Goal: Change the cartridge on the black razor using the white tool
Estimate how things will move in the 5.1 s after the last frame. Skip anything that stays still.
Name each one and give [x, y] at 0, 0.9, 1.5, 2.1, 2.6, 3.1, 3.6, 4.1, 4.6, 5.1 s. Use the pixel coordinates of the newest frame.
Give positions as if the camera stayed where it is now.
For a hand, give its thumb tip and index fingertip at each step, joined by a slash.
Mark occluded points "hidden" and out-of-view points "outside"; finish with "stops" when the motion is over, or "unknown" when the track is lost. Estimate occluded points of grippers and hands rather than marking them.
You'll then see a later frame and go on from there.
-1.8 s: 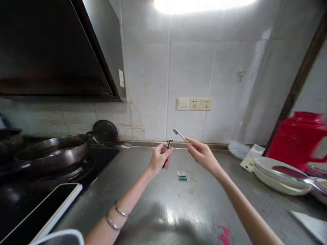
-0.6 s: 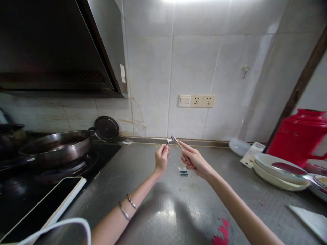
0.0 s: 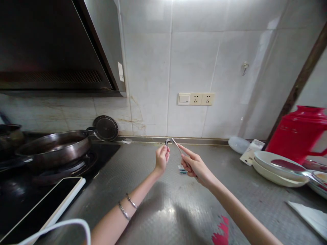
right hand: [181, 155]/[178, 145] [181, 157]/[180, 147] [176, 156]/[176, 146] [178, 154]/[179, 143] [178, 156]/[179, 145] [179, 160]/[179, 148] [180, 159]/[182, 147] [179, 159]/[181, 146] [179, 159]/[181, 146] [177, 161]/[178, 148]

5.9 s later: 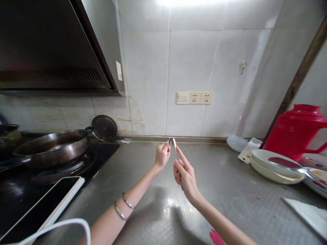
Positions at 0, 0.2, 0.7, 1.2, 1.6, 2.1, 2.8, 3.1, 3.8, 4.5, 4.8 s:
white toothbrush-like brush: [177, 157] [179, 152] [175, 157] [177, 153] [177, 153] [179, 149] [180, 152] [176, 156] [176, 159] [181, 153] [185, 151]
right hand: [177, 159]/[178, 147] [177, 156]/[180, 144] [173, 158]/[176, 147] [176, 155]/[178, 144] [175, 155]/[177, 145] [178, 152]/[180, 142] [177, 154]/[180, 144] [175, 157]/[177, 146] [177, 158]/[178, 148] [180, 154]/[181, 144] [184, 154]/[185, 143]

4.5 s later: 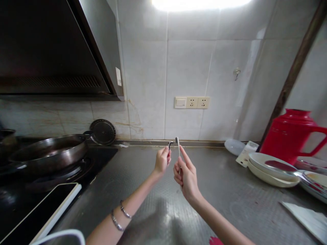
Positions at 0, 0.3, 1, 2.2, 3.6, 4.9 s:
white toothbrush-like brush: [180, 158] [183, 155] [202, 133] [183, 159] [176, 168] [181, 164]
left hand: [169, 145]/[169, 156] [168, 144]/[168, 155] [176, 149]/[171, 151] [173, 148]/[173, 151] stops
right hand: [179, 158]/[180, 148] [183, 158]/[184, 147] [202, 135]/[206, 122] [180, 152]/[178, 160] [176, 159]/[174, 168] [179, 157]/[176, 163]

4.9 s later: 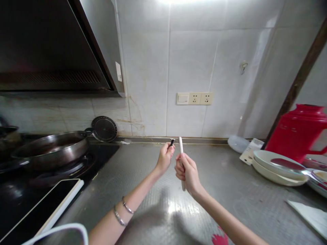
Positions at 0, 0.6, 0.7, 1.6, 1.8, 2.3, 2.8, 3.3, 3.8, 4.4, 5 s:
black and silver razor handle: [171, 144] [172, 146] [171, 146] [170, 153] [171, 154] [173, 155] [172, 154] [170, 153] [173, 155] [167, 147] [168, 146]
white toothbrush-like brush: [182, 162] [180, 165] [179, 171] [192, 142] [189, 146] [187, 149] [188, 150] [188, 150] [186, 151] [188, 152] [177, 162]
left hand: [173, 146]/[174, 149] [175, 147]/[175, 150] [174, 147]/[175, 150] [173, 147]/[174, 150] [174, 149]/[175, 153] [174, 148]/[176, 156] [173, 147]/[175, 155] [172, 147]/[174, 155] [173, 147]/[175, 156] [170, 145]/[173, 146] [171, 148]/[172, 148]
right hand: [181, 154]/[177, 161] [179, 155]/[177, 164] [177, 159]/[175, 167] [190, 143]/[188, 145] [186, 146]/[188, 154] [184, 149]/[184, 156] [184, 150]/[184, 156] [184, 149]/[185, 156] [183, 150]/[183, 157] [184, 143]/[179, 145] [175, 154]/[172, 159]

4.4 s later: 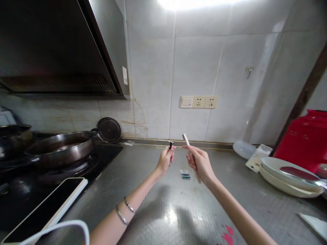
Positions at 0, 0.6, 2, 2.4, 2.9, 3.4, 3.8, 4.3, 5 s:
white toothbrush-like brush: [192, 155] [180, 165] [179, 169] [182, 169] [182, 169] [178, 178] [180, 179] [184, 173] [184, 179]
left hand: [173, 148]/[176, 149] [174, 151]/[175, 151] [175, 153]/[176, 154] [177, 154]/[178, 155] [177, 153]/[178, 154] [176, 152]/[178, 154] [176, 153]/[178, 155] [178, 155]/[179, 156] [178, 155]/[179, 157]
right hand: [188, 147]/[183, 148] [178, 157]/[175, 162] [178, 162]/[176, 168] [181, 161]/[178, 168] [180, 163]/[177, 170] [177, 167]/[174, 173] [179, 168]/[175, 174] [183, 164]/[179, 170] [184, 168]/[179, 174]

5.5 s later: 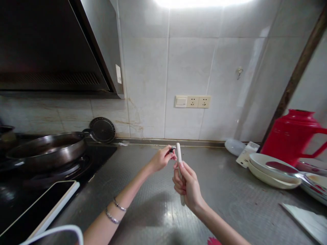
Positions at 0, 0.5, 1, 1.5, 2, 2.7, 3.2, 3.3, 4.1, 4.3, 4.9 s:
black and silver razor handle: [170, 150] [171, 152] [170, 151] [168, 151] [168, 150] [164, 152] [163, 156] [163, 156] [166, 165] stops
white toothbrush-like brush: [180, 171] [182, 167] [179, 174] [177, 179] [179, 168] [176, 175] [180, 140] [181, 139] [181, 148] stops
left hand: [174, 154]/[174, 156] [174, 154]/[174, 156] [173, 153]/[174, 155] [172, 153]/[173, 155] [173, 152]/[172, 154] [170, 149]/[168, 149] [169, 152]/[166, 152] [169, 152]/[165, 153] [174, 162]/[168, 163] [173, 162]/[168, 162] [174, 165]/[169, 162]
right hand: [180, 164]/[176, 169] [181, 160]/[177, 166] [178, 165]/[174, 171] [177, 168]/[173, 175] [177, 162]/[173, 168] [175, 167]/[170, 171] [179, 140]/[177, 144] [180, 139]/[177, 142] [175, 146]/[175, 151] [174, 149]/[175, 155] [175, 148]/[176, 154]

